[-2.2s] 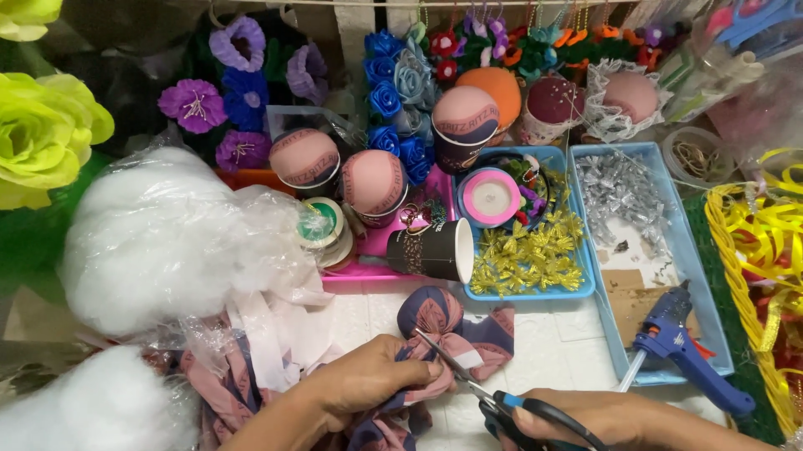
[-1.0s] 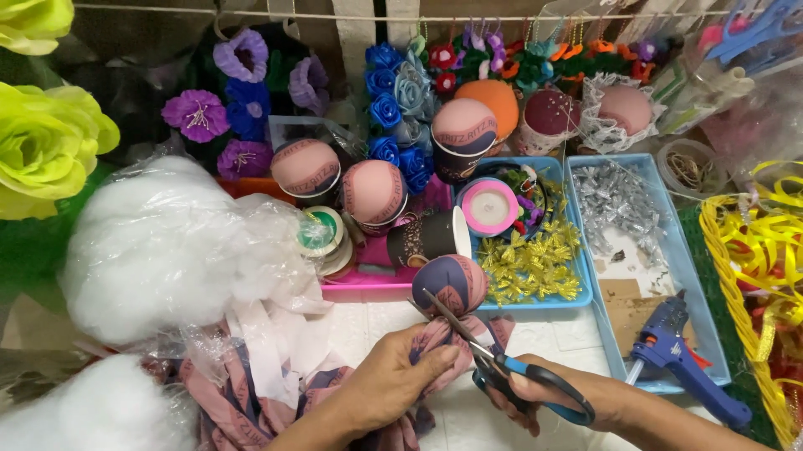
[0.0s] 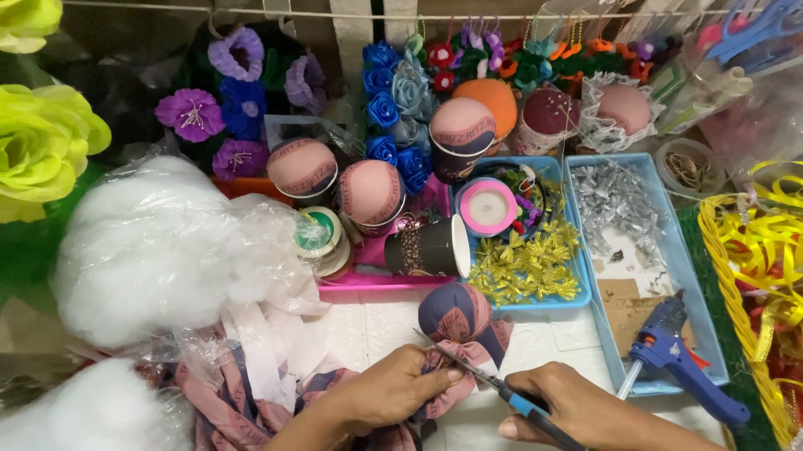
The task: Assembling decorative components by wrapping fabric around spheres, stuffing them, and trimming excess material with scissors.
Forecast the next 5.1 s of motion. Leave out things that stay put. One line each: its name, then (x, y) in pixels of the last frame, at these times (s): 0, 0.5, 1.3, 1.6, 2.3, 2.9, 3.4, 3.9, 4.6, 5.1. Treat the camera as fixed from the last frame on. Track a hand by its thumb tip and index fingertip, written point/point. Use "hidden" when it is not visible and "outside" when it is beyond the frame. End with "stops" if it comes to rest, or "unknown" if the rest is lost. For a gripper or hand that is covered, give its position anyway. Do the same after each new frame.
pink and navy fabric-wrapped ball: (454, 313) (462, 324) (474, 326) (474, 326) (462, 325) (453, 328) (457, 332) (443, 325) (443, 325) (440, 318)
pink and navy striped fabric: (326, 401) (323, 398) (332, 396) (332, 395) (325, 394) (324, 393) (321, 392) (317, 395) (320, 393) (303, 407)
left hand: (463, 372)/(441, 411) (471, 383)/(448, 419) (481, 387)/(461, 422) (482, 387)/(472, 406) (472, 388)/(470, 402) (465, 387)/(481, 384) (453, 386)/(449, 402) (457, 382)/(471, 391) (450, 386)/(435, 398) (441, 377)/(435, 392)
right hand: (496, 428)/(540, 412) (495, 435)/(540, 424) (494, 429)/(533, 423) (496, 429)/(549, 425) (487, 423)/(538, 415) (484, 424)/(536, 418) (512, 428)/(497, 424) (484, 403)/(540, 410) (509, 409)/(507, 413) (519, 415)/(506, 404)

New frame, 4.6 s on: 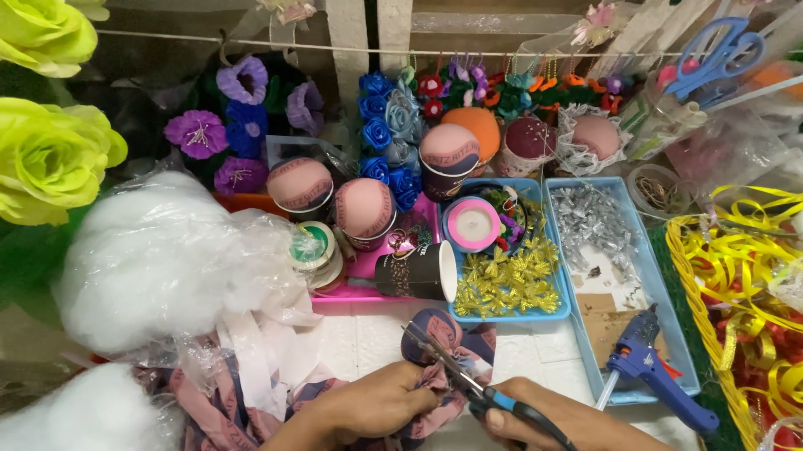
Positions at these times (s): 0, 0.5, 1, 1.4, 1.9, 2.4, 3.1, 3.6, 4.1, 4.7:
black and blue handled scissors: (479, 391) (488, 399) (489, 394) (500, 376) (543, 401) (632, 326) (567, 281) (533, 272) (516, 266) (516, 266)
pink and navy fabric-wrapped ball: (432, 337) (429, 330) (423, 322) (426, 328) (416, 390) (416, 390) (422, 373) (415, 318) (432, 322) (492, 374)
pink and navy striped fabric: (311, 403) (295, 416) (298, 403) (302, 404) (307, 378) (314, 354) stops
left hand: (438, 396)/(424, 408) (429, 386)/(423, 401) (435, 385)/(418, 407) (440, 401)/(418, 428) (308, 307)/(296, 309) (406, 418)/(388, 352) (426, 409)/(417, 341) (403, 357)/(417, 289) (425, 351)/(440, 297) (475, 397)/(487, 348)
right hand: (494, 416)/(492, 422) (502, 420)/(491, 411) (491, 419)/(511, 419) (499, 399)/(533, 443) (557, 423)/(543, 435) (610, 336)/(636, 358) (541, 287)/(589, 321) (504, 285)/(547, 266) (500, 330)/(476, 264) (500, 433)/(482, 321)

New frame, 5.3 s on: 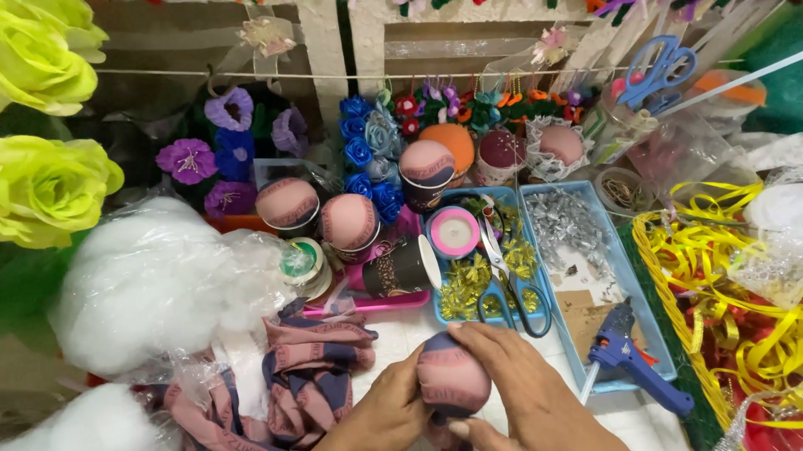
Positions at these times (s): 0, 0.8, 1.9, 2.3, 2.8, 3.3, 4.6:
pink and navy fabric-wrapped ball: (453, 373) (559, 360) (507, 398) (497, 403) stops
black paper cup with white inside: (403, 268) (423, 261) (420, 332) stops
clear plastic bag of white stuffing: (163, 288) (163, 288) (163, 288) (151, 282) (146, 280) (145, 285) (140, 277)
left hand: (447, 389)/(459, 363) (421, 291)/(418, 235) (256, 293)/(259, 284) (255, 297)/(232, 252) (219, 292)/(220, 264) (245, 311)/(245, 297) (211, 287)/(223, 252)
right hand: (454, 420)/(452, 331) (561, 394)/(553, 312) (516, 389)/(516, 316) (479, 383)/(459, 330) (297, 353)/(264, 331) (254, 281)/(242, 264) (304, 268)/(229, 226)

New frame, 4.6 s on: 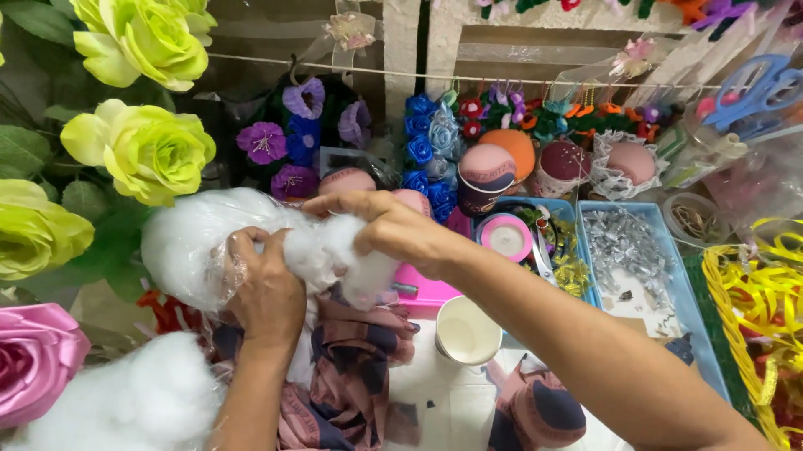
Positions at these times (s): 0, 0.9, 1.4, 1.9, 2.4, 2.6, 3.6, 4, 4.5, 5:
clear plastic bag of white stuffing: (216, 246) (232, 270) (232, 270) (232, 270) (219, 259) (217, 251) (212, 241) stops
tuft of white stuffing: (333, 253) (468, 330) (464, 333) stops
left hand: (272, 263)/(286, 233) (487, 373)/(470, 310) (463, 367)/(454, 327) (475, 361)/(449, 332) (286, 292)/(286, 284) (249, 289)/(259, 264) (273, 271)/(237, 218) (223, 267)/(231, 254) (246, 246)/(248, 256) (283, 271)/(249, 215)
right hand: (366, 257)/(301, 208) (476, 332)/(465, 305) (477, 393)/(474, 351) (511, 361)/(495, 332) (375, 310)/(353, 301) (312, 282)/(280, 260) (297, 257)/(286, 242) (280, 254)/(271, 236) (286, 249)/(288, 244) (291, 230)/(305, 231)

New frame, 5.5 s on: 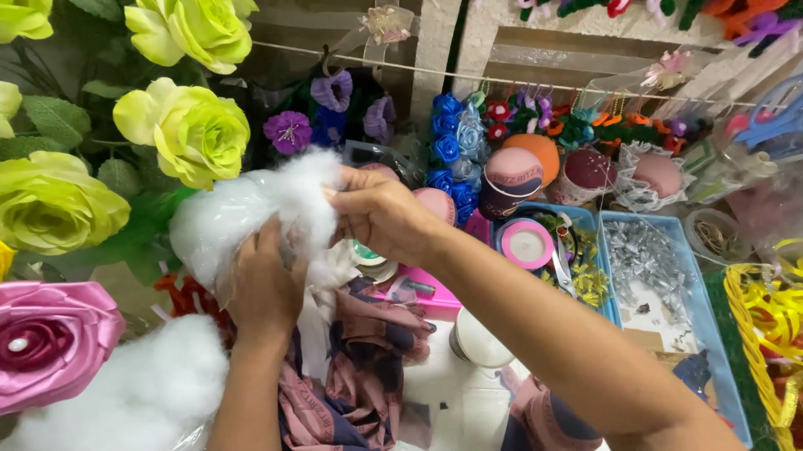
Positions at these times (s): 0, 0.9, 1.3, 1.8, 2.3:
pink and navy fabric-wrapped ball: (558, 422) (558, 422) (574, 414) (665, 381) (474, 434)
black paper cup with white inside: (482, 338) (501, 343) (495, 330) (525, 329) (525, 329)
clear plastic bag of white stuffing: (232, 232) (261, 248) stops
tuft of white stuffing: (307, 200) (497, 334) (502, 337) (502, 337) hidden
left hand: (298, 251)/(278, 215) (506, 393)/(498, 336) (508, 375)/(484, 336) (538, 392)/(516, 325) (509, 363)/(549, 331)
right hand: (323, 201)/(306, 191) (510, 337)/(483, 312) outside/(551, 392) (677, 410)/(630, 340) (649, 371)/(602, 299)

